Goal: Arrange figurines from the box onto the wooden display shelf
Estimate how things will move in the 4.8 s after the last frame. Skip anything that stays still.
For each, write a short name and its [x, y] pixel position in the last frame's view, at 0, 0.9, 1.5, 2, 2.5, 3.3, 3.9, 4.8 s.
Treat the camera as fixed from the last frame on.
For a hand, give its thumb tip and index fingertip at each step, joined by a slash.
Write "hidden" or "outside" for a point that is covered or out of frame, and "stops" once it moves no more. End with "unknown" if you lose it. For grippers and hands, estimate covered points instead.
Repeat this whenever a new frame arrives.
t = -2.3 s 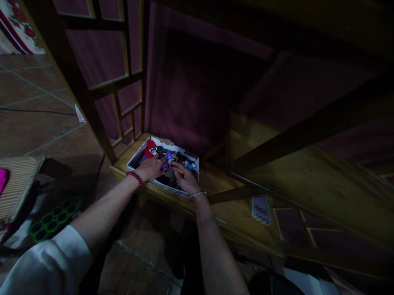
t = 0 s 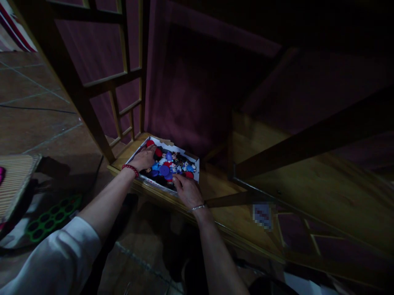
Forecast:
left hand: [151, 158]/[158, 147] [152, 157]/[153, 154] [157, 156]/[158, 156] [176, 162]/[175, 163] [174, 164]/[176, 164] [159, 157]/[160, 151] [158, 156]/[160, 148] [168, 162]/[172, 163]
right hand: [174, 178]/[170, 177] [175, 178]/[171, 175] [175, 178]/[171, 175] [179, 173]/[182, 164] [179, 175]/[177, 169] stops

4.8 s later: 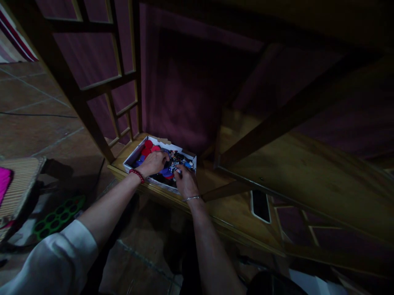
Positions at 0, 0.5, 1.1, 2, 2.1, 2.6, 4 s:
small white-haired figurine with black base: [175, 170] [175, 168] [172, 165] [171, 164] [171, 163] [171, 162] [169, 172]
left hand: [164, 160]/[169, 161] [164, 167]/[169, 165] [167, 171]/[173, 165] [174, 170]/[170, 167] unknown
right hand: [177, 171]/[174, 166] [177, 170]/[175, 163] [171, 168]/[171, 160] [165, 173]/[168, 164] [166, 173]/[168, 166] [169, 171]/[173, 160] [165, 179]/[172, 174]

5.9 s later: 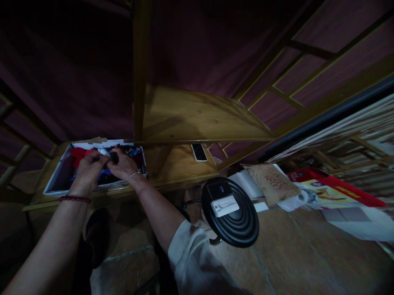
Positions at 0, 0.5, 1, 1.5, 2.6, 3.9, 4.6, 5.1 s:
small white-haired figurine with black base: [109, 155] [102, 156] [107, 153] [91, 156] [106, 156] [106, 152] [107, 153] [104, 155]
left hand: [110, 155]/[105, 157] [102, 159]/[98, 159] [103, 151]/[101, 151] [93, 156]/[92, 156] [109, 155]/[108, 159] [108, 153]/[105, 150] [103, 152]/[98, 149] [102, 152]/[98, 150]
right hand: [107, 160]/[110, 151] [102, 163]/[104, 152] [107, 159]/[108, 150] [88, 165]/[92, 157] [101, 163]/[101, 156] [105, 159]/[103, 148] [106, 160]/[106, 149] unknown

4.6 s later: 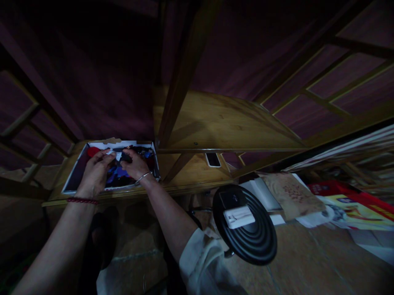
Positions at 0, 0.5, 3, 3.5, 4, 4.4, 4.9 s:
left hand: [119, 155]/[114, 152] [118, 155]/[113, 152] [120, 162]/[121, 153] [122, 163]/[125, 154] [126, 164]/[128, 154] [124, 160]/[123, 153] [117, 159]/[120, 146]

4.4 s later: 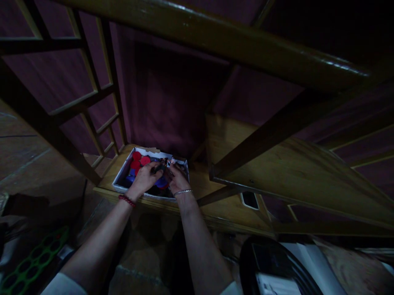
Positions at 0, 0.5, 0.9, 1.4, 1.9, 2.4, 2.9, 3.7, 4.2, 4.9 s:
right hand: [169, 162]/[169, 162] [169, 164]/[171, 161] [167, 165]/[169, 162] [166, 166]/[168, 160] [166, 167]/[167, 160] [166, 167]/[167, 160] [166, 166]/[167, 160] [165, 166]/[166, 160] [165, 168]/[166, 160] [166, 170]/[164, 162]

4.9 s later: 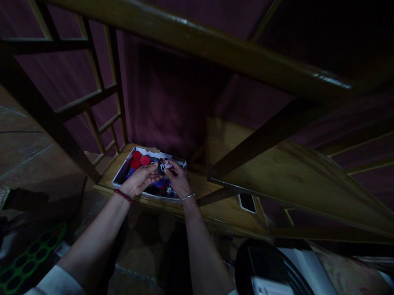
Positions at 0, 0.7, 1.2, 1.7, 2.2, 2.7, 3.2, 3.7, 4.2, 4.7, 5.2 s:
small white-haired figurine with black base: [164, 166] [167, 276] hidden hidden hidden hidden hidden hidden hidden hidden hidden
left hand: [159, 165]/[162, 168] [154, 270]/[161, 268] unknown
right hand: [165, 170]/[164, 162] outside/[162, 273] unknown

